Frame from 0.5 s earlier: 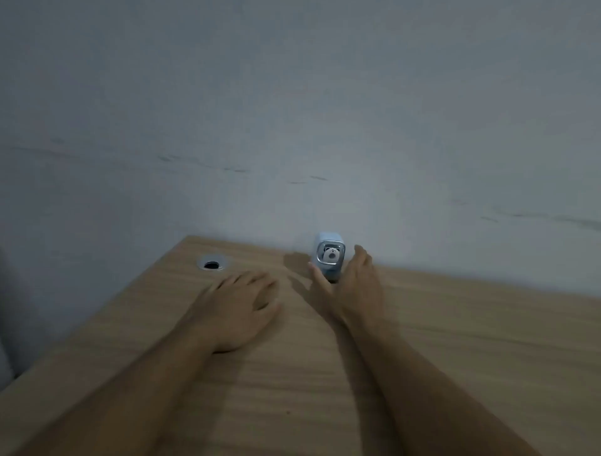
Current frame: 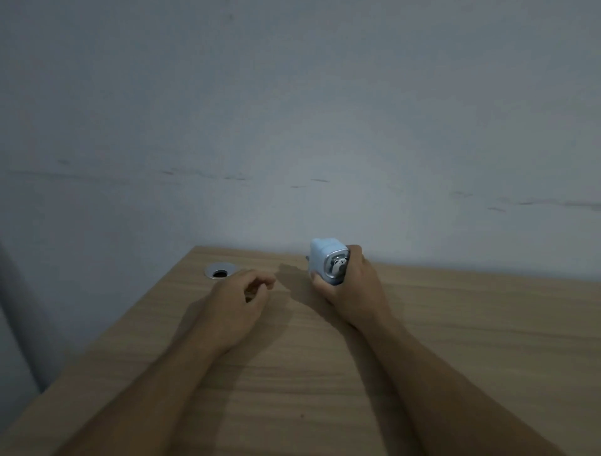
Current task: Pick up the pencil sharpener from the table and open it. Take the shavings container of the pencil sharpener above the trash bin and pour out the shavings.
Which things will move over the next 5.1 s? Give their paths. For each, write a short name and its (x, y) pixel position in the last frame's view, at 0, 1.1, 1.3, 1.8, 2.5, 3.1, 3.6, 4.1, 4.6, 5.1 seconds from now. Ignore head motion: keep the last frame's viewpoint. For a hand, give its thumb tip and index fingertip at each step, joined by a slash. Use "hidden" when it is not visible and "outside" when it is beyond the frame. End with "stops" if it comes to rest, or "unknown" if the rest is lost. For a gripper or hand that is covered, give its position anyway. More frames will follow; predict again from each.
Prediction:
light blue pencil sharpener: (329, 260) (315, 396) (314, 397) (326, 391) (339, 432) outside stops
translucent blue shavings container: hidden hidden hidden (266, 409) outside hidden hidden outside outside outside
left hand: (263, 285)/(274, 278) (286, 452)/(294, 385) (283, 449)/(296, 389) (247, 434)/(264, 372) outside unknown
right hand: (315, 277)/(338, 262) (302, 449)/(316, 357) (303, 446)/(312, 359) (310, 445)/(321, 356) (327, 450)/(352, 352) unknown

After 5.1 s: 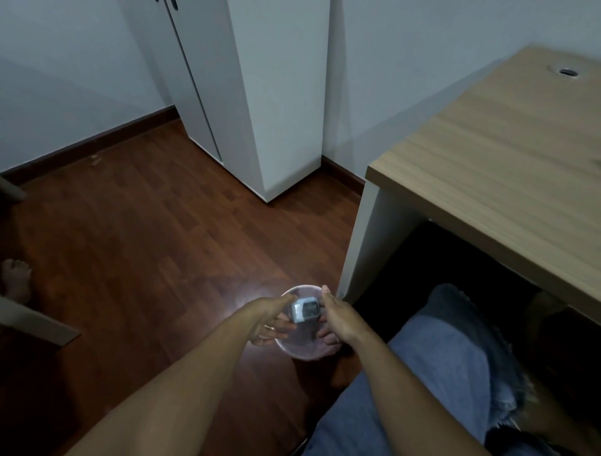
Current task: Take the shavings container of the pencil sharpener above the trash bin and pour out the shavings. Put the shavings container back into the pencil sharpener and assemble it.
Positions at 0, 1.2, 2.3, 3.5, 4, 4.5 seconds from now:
translucent blue shavings container: (305, 309) (323, 101) outside hidden hidden hidden
left hand: (298, 295)/(294, 321) (312, 126)/(316, 84) outside outside outside outside
right hand: (324, 285)/(311, 297) (359, 74)/(351, 94) outside outside outside outside

